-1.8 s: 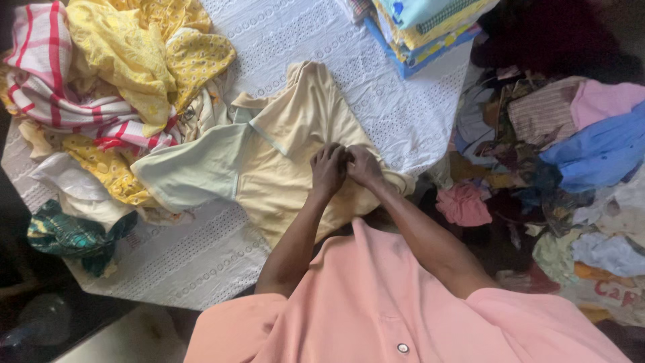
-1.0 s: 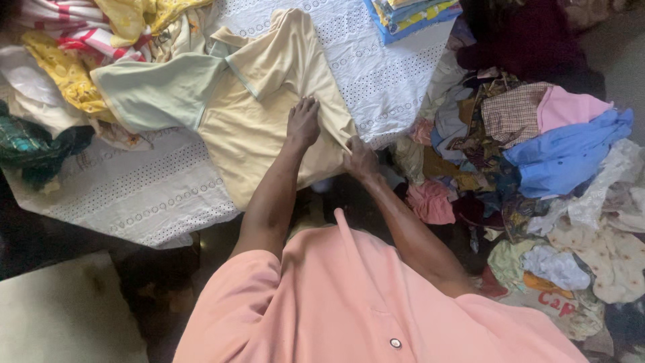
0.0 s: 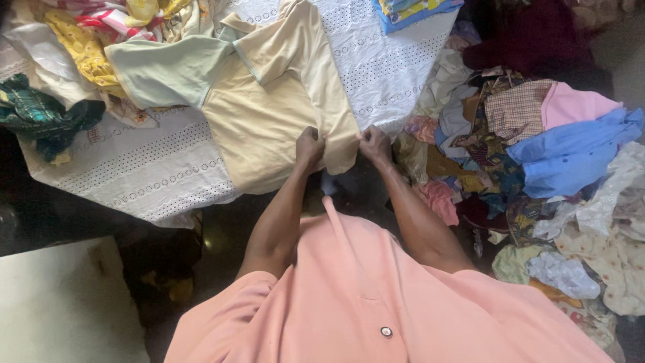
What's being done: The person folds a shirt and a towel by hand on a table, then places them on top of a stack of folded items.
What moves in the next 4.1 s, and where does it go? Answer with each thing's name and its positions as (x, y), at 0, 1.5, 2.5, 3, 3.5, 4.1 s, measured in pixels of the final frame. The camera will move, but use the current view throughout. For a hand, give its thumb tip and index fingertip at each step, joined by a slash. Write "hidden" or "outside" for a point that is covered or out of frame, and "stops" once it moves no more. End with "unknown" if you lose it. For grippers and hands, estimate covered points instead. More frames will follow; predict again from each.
cream polo shirt with a pale green sleeve: (274, 103) (257, 76) (260, 65) (263, 70) (261, 72) (251, 69)
left hand: (323, 134)/(317, 135) (239, 39)/(233, 42) (223, 2)/(225, 1) (241, 37)/(226, 37) (236, 33)/(229, 35) (278, 56)/(282, 40)
right hand: (357, 135)/(366, 137) (291, 71)/(296, 71) outside (263, 13)/(264, 13) (274, 43)/(277, 47) (317, 49)/(308, 57)

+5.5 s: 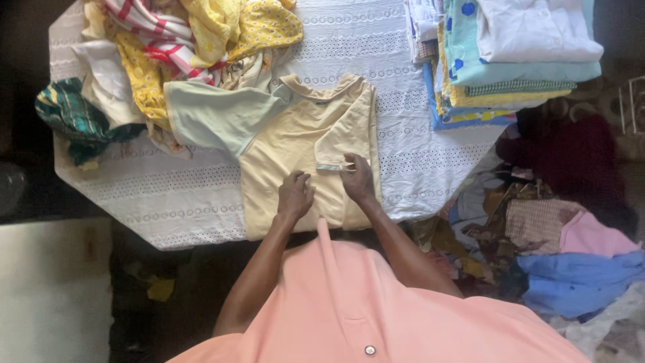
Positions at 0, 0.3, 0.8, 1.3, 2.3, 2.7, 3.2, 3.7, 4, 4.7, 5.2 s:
cream polo shirt with a pale green sleeve: (305, 156) (298, 160) (284, 156) (281, 147) (282, 157) (315, 152) (318, 149) (310, 154) (313, 160) (316, 163) (317, 164)
left hand: (312, 187)/(307, 174) (271, 182)/(263, 171) (182, 130)/(165, 126) (180, 115)/(189, 119) (217, 94)/(225, 107) (306, 100)/(296, 111) (312, 154)/(310, 145) (288, 201)/(282, 201) (284, 235)/(279, 225) (308, 243)/(305, 232) (290, 223)/(287, 217)
right hand: (340, 167)/(345, 154) (306, 173)/(308, 161) (245, 194)/(252, 193) (225, 195)/(238, 191) (266, 188)/(266, 187) (307, 180)/(307, 174) (305, 179)/(303, 181) (300, 182)/(299, 184) (301, 178)/(302, 185) (315, 208)/(321, 203) (320, 210)/(325, 203)

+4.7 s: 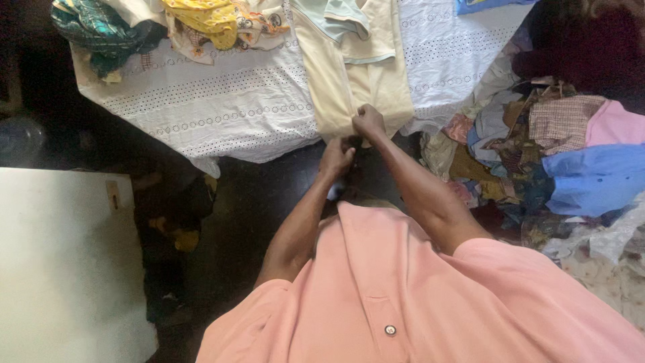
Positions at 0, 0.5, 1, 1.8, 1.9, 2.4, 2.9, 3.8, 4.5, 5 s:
cream polo shirt with a pale green sleeve: (355, 63) (359, 58) (358, 51) (354, 24) (356, 22) (355, 24) (353, 20) (343, 43) (351, 46) (355, 28)
left hand: (353, 149)/(348, 140) (334, 128)/(330, 123) (335, 94)/(331, 90) (326, 37)/(323, 34) (328, 23)/(325, 17) (344, 15)/(338, 7) outside outside outside outside
right hand: (355, 116)/(359, 112) (364, 111)/(368, 104) (355, 38)/(358, 22) outside outside outside (337, 38)/(327, 31) (360, 32)/(362, 39) outside outside

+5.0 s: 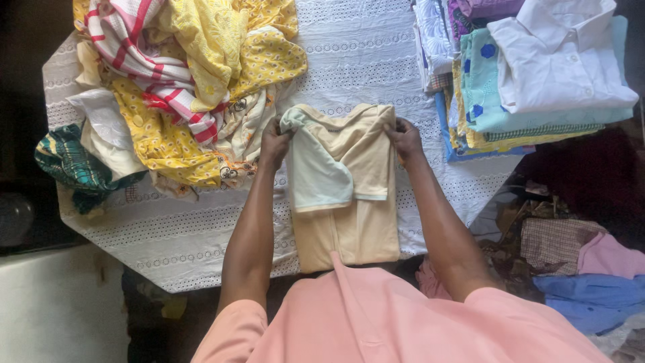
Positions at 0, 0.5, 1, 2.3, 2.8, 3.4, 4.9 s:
cream polo shirt with a pale green sleeve: (343, 189) (346, 174) (347, 185) (346, 225) (354, 226) (355, 255) (346, 193)
left hand: (297, 126)/(292, 121) (299, 122)/(285, 112) (308, 206)/(298, 198) (320, 296)/(311, 284) (325, 298)/(330, 290) (324, 321)/(320, 301) (324, 221)/(292, 198)
right hand: (384, 125)/(385, 120) (390, 112)/(402, 102) (392, 173)/(402, 167) (390, 280)/(391, 268) (391, 289)/(396, 279) (401, 314)/(395, 303) (368, 201)/(378, 188)

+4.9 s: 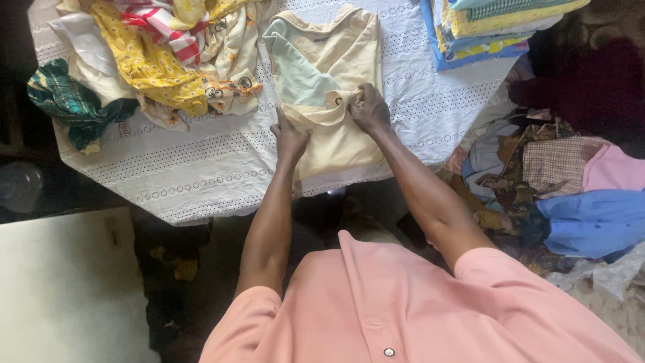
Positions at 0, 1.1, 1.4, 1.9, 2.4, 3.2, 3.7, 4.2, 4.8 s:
cream polo shirt with a pale green sleeve: (329, 96) (324, 89) (324, 90) (323, 100) (325, 109) (343, 148) (345, 125) (352, 120) (346, 123)
left hand: (308, 130)/(273, 106) (282, 116)/(269, 115) (293, 150)/(286, 149) (302, 171)/(298, 163) (305, 184)/(299, 160) (298, 171)/(299, 166) (294, 112)/(279, 106) (327, 121)/(308, 101) (303, 134)/(295, 142)
right hand: (351, 102)/(361, 87) (377, 99)/(377, 100) (373, 128)/(381, 119) (357, 167)/(357, 148) (372, 164)/(361, 159) (401, 151)/(400, 143) (385, 84)/(396, 72) (378, 112)/(400, 85) (363, 125)/(371, 104)

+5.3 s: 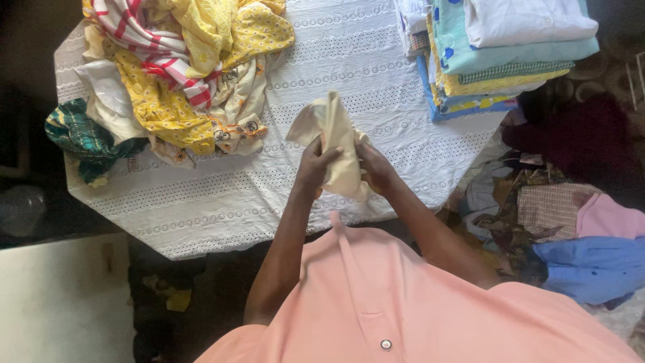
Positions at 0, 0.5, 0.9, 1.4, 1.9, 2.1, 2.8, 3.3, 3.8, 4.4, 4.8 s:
cream polo shirt with a pale green sleeve: (333, 144) (329, 145) (333, 156) (332, 153) (329, 152) (329, 152) (328, 151) (331, 156) (348, 194) (447, 201) (541, 159)
left hand: (339, 147)/(339, 132) (371, 171)/(365, 157) (343, 155)/(341, 145) (329, 136)/(326, 130) (326, 142)/(326, 125) (326, 134)/(328, 129) (284, 134)/(276, 125) (293, 141)/(284, 138) (314, 174)/(320, 175) (409, 180)/(416, 174) (491, 153)/(488, 138)
right hand: (356, 144)/(344, 145) (373, 160)/(360, 157) (389, 165)/(390, 165) (379, 162)/(386, 158) (353, 130)/(348, 128) (342, 128)/(341, 126) (381, 157)/(389, 151) (366, 173)/(381, 173) (388, 208)/(383, 195) (501, 219)/(489, 206) (621, 171)/(604, 155)

